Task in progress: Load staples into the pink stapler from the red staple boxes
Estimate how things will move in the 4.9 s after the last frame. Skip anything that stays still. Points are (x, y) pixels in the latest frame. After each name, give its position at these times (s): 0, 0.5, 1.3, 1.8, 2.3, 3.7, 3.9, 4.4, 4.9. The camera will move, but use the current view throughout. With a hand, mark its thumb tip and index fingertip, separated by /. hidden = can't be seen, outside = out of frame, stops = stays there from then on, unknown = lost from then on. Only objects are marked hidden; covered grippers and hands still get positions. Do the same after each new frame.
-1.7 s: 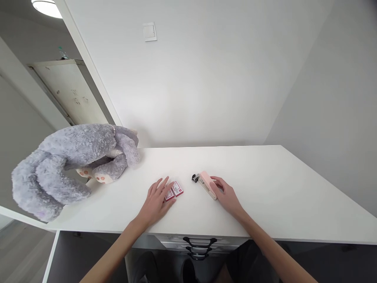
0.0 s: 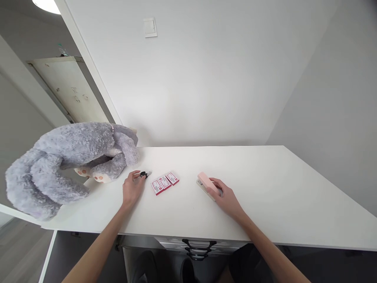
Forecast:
pink stapler: (207, 184) (207, 185) (203, 193) (202, 195) (203, 194) (207, 193) stops
red and white staple box: (173, 178) (174, 179) (163, 176) stops
left hand: (144, 176)/(140, 172) (173, 192)/(178, 180) (194, 198)/(194, 189) (198, 200)/(196, 199) (199, 200)/(194, 202) (201, 201)/(206, 198) (201, 201)/(205, 200) (202, 203)/(205, 201) (198, 197)/(199, 197)
right hand: (209, 188)/(208, 181) (209, 188)/(208, 182) (206, 194)/(203, 190) (203, 198)/(204, 193) (205, 196)/(205, 193) (208, 193)/(205, 191) stops

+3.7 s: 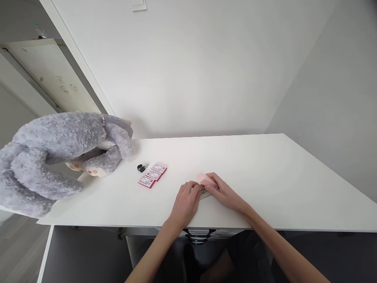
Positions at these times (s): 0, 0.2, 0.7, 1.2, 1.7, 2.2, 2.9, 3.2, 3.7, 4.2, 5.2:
pink stapler: (206, 184) (206, 184) (206, 184) (205, 185) (207, 181) (209, 177) (206, 181) (205, 180) (210, 182) (184, 165) (166, 163)
silver strip of staples: hidden hidden hidden hidden hidden hidden (198, 191) (201, 191) (218, 168) (215, 170) (211, 175)
left hand: (200, 192)/(204, 189) (199, 192)/(203, 191) (200, 194)/(203, 192) (196, 189)/(197, 188) (194, 186)/(193, 188) (194, 186)/(193, 188) (196, 189)/(192, 182) (198, 190)/(195, 183) (204, 185)/(207, 175) (184, 167)/(182, 163) (161, 181)/(151, 170)
right hand: (207, 184)/(203, 182) (206, 185)/(203, 182) (207, 185)/(204, 182) (207, 184)/(204, 181) (210, 179)/(209, 174) (210, 178)/(211, 172) (203, 192)/(199, 180) (202, 194)/(198, 188) (217, 173)/(216, 169) (215, 174)/(215, 171) (210, 179)/(210, 176)

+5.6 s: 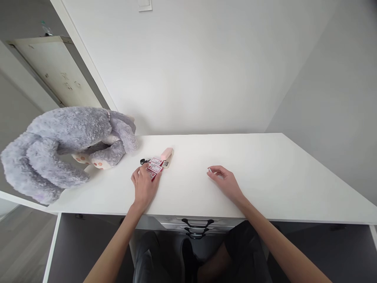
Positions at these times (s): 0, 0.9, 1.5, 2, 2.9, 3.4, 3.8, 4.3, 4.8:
red and white staple box: (154, 168) (190, 182) (189, 183) (191, 187) (206, 186) stops
silver strip of staples: (210, 171) (207, 173) (204, 181) (204, 178) (200, 183) (202, 181) (200, 183) stops
left hand: (159, 172)/(150, 165) (191, 189)/(192, 175) (189, 189)/(187, 177) (192, 193)/(189, 180) (194, 182)/(192, 176) stops
right hand: (209, 173)/(209, 171) (206, 177)/(205, 173) (203, 185)/(200, 180) (204, 183)/(202, 179) (199, 188)/(199, 183) (203, 181)/(201, 180) (201, 187)/(201, 186) (201, 186)/(200, 187) (203, 184)/(201, 184)

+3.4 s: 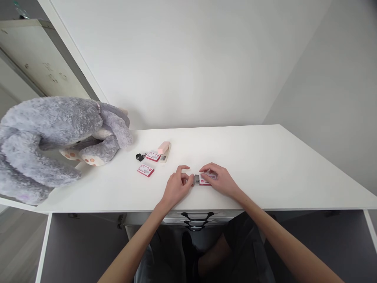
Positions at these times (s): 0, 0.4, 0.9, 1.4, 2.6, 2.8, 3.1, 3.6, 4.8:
red and white staple box: (206, 179) (206, 181) (206, 181) (206, 182) (204, 182) (207, 183) (207, 181) (149, 184) (144, 173)
left hand: (194, 176)/(191, 170) (194, 177)/(192, 172) (195, 177)/(192, 172) (195, 176)/(193, 172) (199, 182)/(198, 170) (201, 185)/(198, 172) (204, 187)/(202, 177) (144, 189)/(143, 179) (128, 183)/(117, 187)
right hand: (202, 175)/(200, 174) (200, 180)/(199, 179) (200, 179)/(199, 180) (202, 177)/(200, 177) (204, 174)/(195, 173) (208, 169)/(199, 167) (213, 163)/(206, 161) (212, 166)/(210, 163) (210, 170)/(206, 168)

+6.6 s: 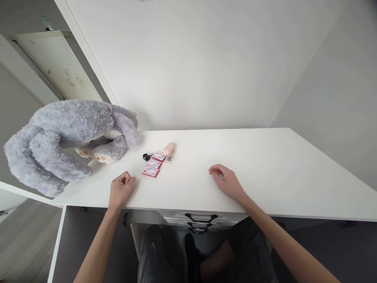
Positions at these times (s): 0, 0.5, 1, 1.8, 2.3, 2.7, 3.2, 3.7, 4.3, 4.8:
pink stapler: (170, 152) (170, 152) (170, 152) (170, 152) (170, 152) (169, 150) (192, 159) (209, 171) stops
left hand: (134, 181)/(124, 185) (134, 180)/(124, 185) (134, 180)/(124, 185) (135, 179)/(126, 185) (159, 164)/(155, 163) (171, 152)/(164, 147) (187, 159)/(186, 158) (204, 172)/(204, 166) (205, 176)/(199, 164) (207, 178)/(201, 167)
right hand: (215, 173)/(210, 173) (215, 173)/(210, 173) (214, 172)/(210, 173) (215, 173)/(210, 173) (214, 172)/(210, 173) (214, 172)/(210, 173) (217, 167)/(214, 166) (209, 171)/(208, 166) stops

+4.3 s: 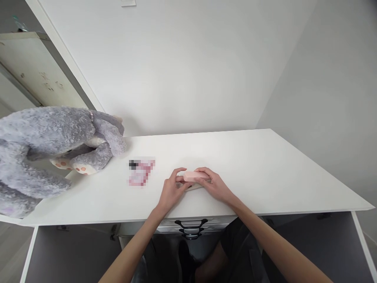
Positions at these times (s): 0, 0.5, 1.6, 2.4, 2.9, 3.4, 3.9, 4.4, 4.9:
red and white staple box: (137, 181) (137, 181) (137, 181) (137, 181) (137, 181) (137, 181) (137, 181) (132, 183) (178, 194)
left hand: (192, 182)/(187, 171) (195, 184)/(189, 173) (198, 187)/(193, 177) (194, 188)/(192, 179) (184, 182)/(185, 174) (184, 182)/(187, 169) (178, 184)/(180, 172) (140, 185)/(129, 177) (181, 201)/(175, 183)
right hand: (197, 177)/(194, 173) (198, 177)/(195, 174) (202, 174)/(197, 170) (208, 167)/(203, 162) (216, 163)/(217, 159) (215, 167)/(217, 162) (216, 171)/(215, 163) (204, 183)/(199, 186) (188, 194)/(184, 187)

